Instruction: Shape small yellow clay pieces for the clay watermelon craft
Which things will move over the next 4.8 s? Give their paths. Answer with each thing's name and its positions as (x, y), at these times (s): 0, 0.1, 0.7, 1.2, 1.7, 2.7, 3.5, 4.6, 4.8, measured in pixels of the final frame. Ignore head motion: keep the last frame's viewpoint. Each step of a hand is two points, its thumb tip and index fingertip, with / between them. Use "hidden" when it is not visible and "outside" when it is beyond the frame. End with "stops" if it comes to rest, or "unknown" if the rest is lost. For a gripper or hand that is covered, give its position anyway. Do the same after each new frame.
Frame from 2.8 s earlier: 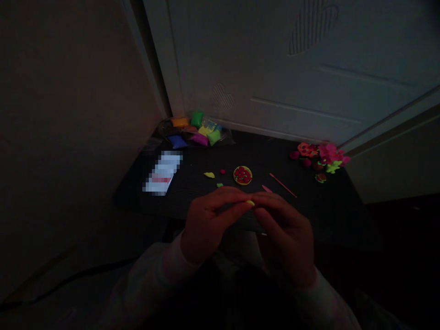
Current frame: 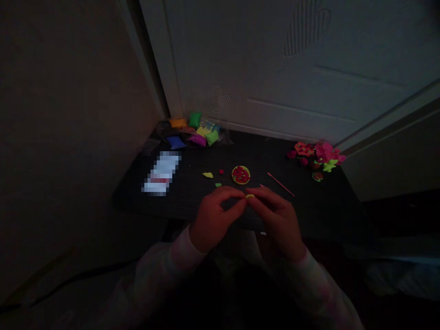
small yellow clay piece: (250, 196) (250, 197) (250, 195) (250, 195) (247, 194) (246, 195) (249, 196) (259, 192) (261, 191)
left hand: (245, 201)/(248, 199) (246, 202)/(249, 200) (247, 199)/(249, 198) (247, 200)/(249, 192) (244, 195)/(246, 194) (244, 197)/(246, 196) (247, 198)/(250, 196) (256, 195)/(257, 189) (258, 190)/(257, 184)
right hand: (248, 201)/(246, 194) (248, 201)/(246, 198) (250, 202)/(246, 196) (251, 197)/(247, 196) (246, 200)/(245, 196) (246, 200)/(243, 200) (252, 204)/(244, 199) (260, 196)/(256, 197) (269, 203)/(270, 187)

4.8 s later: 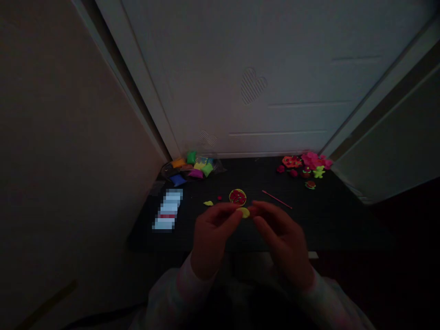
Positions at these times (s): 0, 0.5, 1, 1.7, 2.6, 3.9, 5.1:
small yellow clay piece: (244, 213) (252, 225) (257, 248) (256, 250) (250, 244) (254, 241) (250, 231)
left hand: (242, 213)/(240, 207) (245, 233)/(252, 227) (253, 261)/(262, 257) (253, 260)/(253, 243) (248, 252)/(249, 235) (237, 243)/(248, 237) (238, 231)/(243, 229)
right hand: (253, 221)/(249, 208) (259, 237)/(252, 232) (266, 259)/(260, 254) (261, 261)/(262, 254) (255, 252)/(248, 244) (263, 245)/(253, 240) (258, 240)/(254, 237)

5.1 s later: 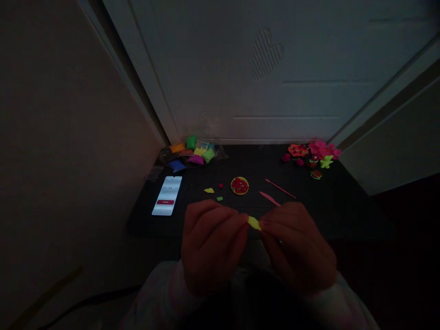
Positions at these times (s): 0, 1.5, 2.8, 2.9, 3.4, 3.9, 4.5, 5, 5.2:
small yellow clay piece: (254, 223) (243, 195) (252, 223) (253, 225) (244, 215) (247, 214) (249, 218) (245, 217) (245, 222)
left hand: (240, 221)/(247, 221) (240, 201)/(242, 198) (247, 224)/(250, 216) (247, 224)/(250, 220) (241, 213)/(240, 212) (245, 214)/(244, 209) (246, 220)/(245, 215) (244, 223)/(243, 214) (244, 225)/(244, 219)
right hand: (262, 231)/(260, 230) (244, 200)/(242, 201) (253, 230)/(249, 226) (252, 230)/(250, 228) (249, 226)/(250, 214) (251, 217)/(251, 220) (247, 220)/(250, 222) (249, 223)/(243, 215) (249, 227)/(243, 221)

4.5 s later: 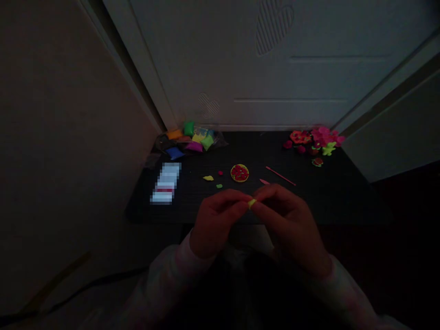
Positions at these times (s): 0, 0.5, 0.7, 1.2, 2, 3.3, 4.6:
small yellow clay piece: (252, 203) (247, 202) (247, 208) (249, 210) (242, 195) (243, 192) (247, 195)
left hand: (248, 205)/(248, 200) (246, 208)/(245, 199) (246, 210)/(246, 204) (248, 212)/(251, 206) (238, 191)/(241, 192) (241, 189)/(243, 189) (248, 193)/(243, 190)
right hand: (250, 205)/(252, 207) (251, 208)/(246, 199) (251, 212)/(245, 206) (248, 212)/(249, 204) (250, 206)/(247, 197) (247, 201)/(245, 196) (249, 201)/(249, 198)

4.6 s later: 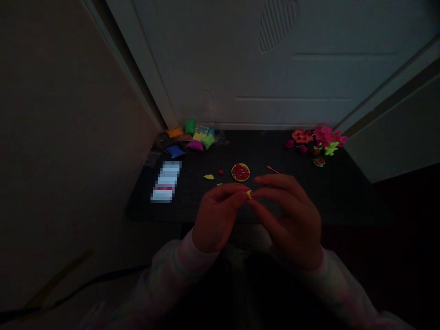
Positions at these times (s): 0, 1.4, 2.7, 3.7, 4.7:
small yellow clay piece: (249, 194) (252, 197) (255, 201) stops
left hand: (250, 192)/(244, 189) (250, 199)/(246, 192) (253, 205)/(247, 194) (259, 210)/(250, 200) (253, 207)/(248, 199)
right hand: (250, 201)/(250, 197) (259, 205)/(253, 201) (259, 208)/(259, 205) (259, 209)/(260, 207) (260, 213)/(258, 205)

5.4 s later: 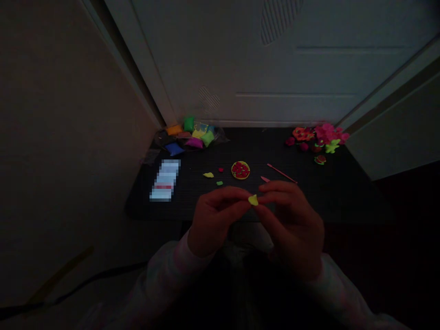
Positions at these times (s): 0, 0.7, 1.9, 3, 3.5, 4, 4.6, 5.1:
left hand: (251, 205)/(246, 196) (251, 208)/(249, 201) (249, 205)/(250, 200) (246, 206)/(253, 202) (245, 205)/(253, 201) (247, 203)/(248, 197) (248, 209)/(252, 200) (249, 207)/(251, 203)

